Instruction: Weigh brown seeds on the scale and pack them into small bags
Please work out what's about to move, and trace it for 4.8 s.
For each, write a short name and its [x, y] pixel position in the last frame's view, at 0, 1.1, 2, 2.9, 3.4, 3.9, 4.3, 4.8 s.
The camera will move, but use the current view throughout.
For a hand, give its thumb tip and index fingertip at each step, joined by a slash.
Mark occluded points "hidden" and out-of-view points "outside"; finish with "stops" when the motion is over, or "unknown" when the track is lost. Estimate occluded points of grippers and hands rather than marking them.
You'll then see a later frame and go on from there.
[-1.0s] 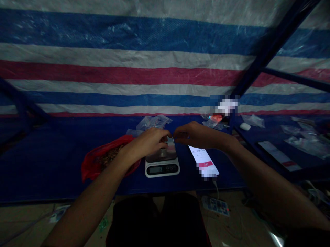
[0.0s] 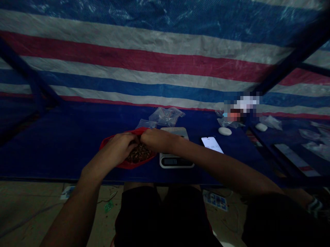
left hand: [136, 143]/[139, 145] [151, 150]/[155, 149] [170, 136]/[174, 137] [182, 136]/[187, 139] [186, 133]/[190, 133] [185, 137]/[187, 139] [183, 138]/[185, 139] [152, 140]/[155, 138]
right hand: [145, 142]/[146, 149] [183, 134]/[178, 137] [192, 132]/[187, 133] [193, 138]/[186, 139] [193, 138]/[187, 139] [193, 139]/[186, 140] [193, 139]/[187, 139] [199, 141]/[194, 138]

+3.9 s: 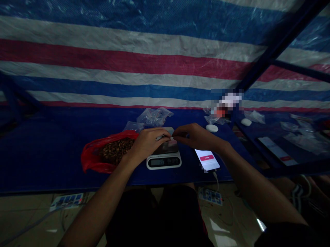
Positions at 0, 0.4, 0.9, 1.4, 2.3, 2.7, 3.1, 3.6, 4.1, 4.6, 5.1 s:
small clear plastic cup: [165, 141] [165, 141] [165, 141] [165, 141] [165, 141] [165, 141] [165, 141] [166, 141] [166, 138] [163, 132] [163, 126]
small clear plastic bag: [134, 126] [134, 126] [134, 126] [134, 126] [134, 126] [139, 126] [138, 117] [155, 137] [157, 136] [155, 135] [154, 130]
left hand: [169, 138]/[172, 139] [167, 138]/[169, 139] [134, 143]/[138, 140] [130, 158]/[134, 154] [139, 129]/[146, 121] [139, 134]/[146, 125] [146, 126]/[147, 112] [160, 147]/[162, 129] [162, 145]/[165, 129] [163, 144]/[163, 121] [161, 138]/[161, 118]
right hand: [177, 139]/[171, 140] [177, 139]/[171, 139] [182, 140]/[178, 138] [184, 148]/[181, 146] [184, 149]/[181, 148] [184, 149]/[182, 147] [179, 147]/[178, 143] [165, 145]/[166, 137] [165, 143]/[159, 134] [163, 137]/[152, 133] [167, 132]/[152, 125]

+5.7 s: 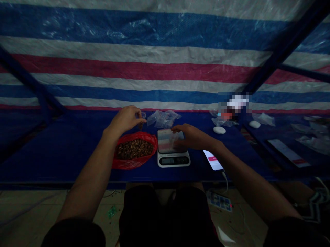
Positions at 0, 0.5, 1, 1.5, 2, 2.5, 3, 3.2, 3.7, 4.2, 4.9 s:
small clear plastic bag: [141, 120] [145, 122] [148, 124] stops
left hand: [147, 121]/[141, 122] [147, 124]/[146, 124] [152, 126]/[155, 121] [153, 129]/[156, 123] [136, 141]/[139, 141] [137, 154]/[138, 153] [134, 153]/[138, 154] stops
right hand: [177, 142]/[171, 132] [139, 151]/[138, 152] [140, 151]/[139, 149] [137, 154]/[132, 146] [142, 148]/[142, 150] [148, 140]/[144, 143] [173, 134]/[169, 135] [175, 135]/[170, 136] [176, 136]/[171, 133] [165, 125]/[163, 128] [168, 136]/[165, 136]

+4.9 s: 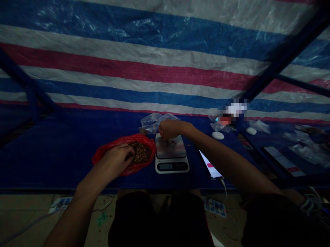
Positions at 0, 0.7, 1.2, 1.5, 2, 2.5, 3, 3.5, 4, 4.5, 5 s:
left hand: [131, 156]/[135, 157] [131, 159]/[134, 160] [132, 156]/[135, 157] [137, 152]/[139, 152] [174, 138]/[177, 139] [178, 138]/[182, 142] [179, 136]/[184, 135] [161, 147]/[163, 145] [158, 144]/[159, 144] [155, 142]/[158, 143] [161, 150]/[163, 152]
right hand: [167, 140]/[164, 140] [169, 135]/[166, 137] [191, 140]/[187, 142] [191, 142]/[188, 145] [185, 135]/[180, 136] [188, 140]/[184, 140] [187, 138]/[183, 138] [164, 143]/[165, 137] [162, 147]/[161, 147] [163, 145]/[161, 147] [178, 140]/[174, 139]

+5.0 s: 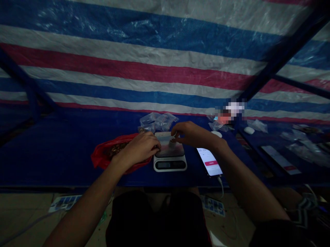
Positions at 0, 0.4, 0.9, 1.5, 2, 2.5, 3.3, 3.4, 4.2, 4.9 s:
left hand: [159, 149]/[161, 150] [174, 141]/[175, 140] [118, 146]/[108, 141] [116, 147]/[121, 140] [115, 141]/[117, 132] [140, 127]/[144, 130] [135, 152]/[138, 148] [134, 156]/[137, 149] [134, 154]/[136, 154] [134, 147]/[139, 149]
right hand: [175, 139]/[171, 138] [181, 132]/[176, 132] [158, 154]/[149, 153] [141, 158]/[140, 161] [134, 149]/[130, 151] [131, 157]/[130, 158] [172, 134]/[170, 139] [174, 136]/[171, 140] [173, 129]/[170, 128] [170, 126]/[169, 132]

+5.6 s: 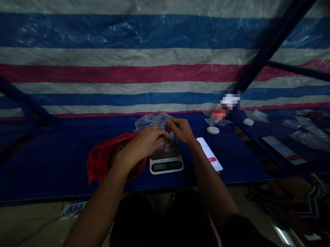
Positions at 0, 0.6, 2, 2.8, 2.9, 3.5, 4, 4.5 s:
left hand: [163, 138]/[168, 141] [167, 139]/[172, 143] [135, 156]/[139, 157] [142, 149]/[144, 149] [150, 144]/[152, 145] [169, 139]/[172, 139] stops

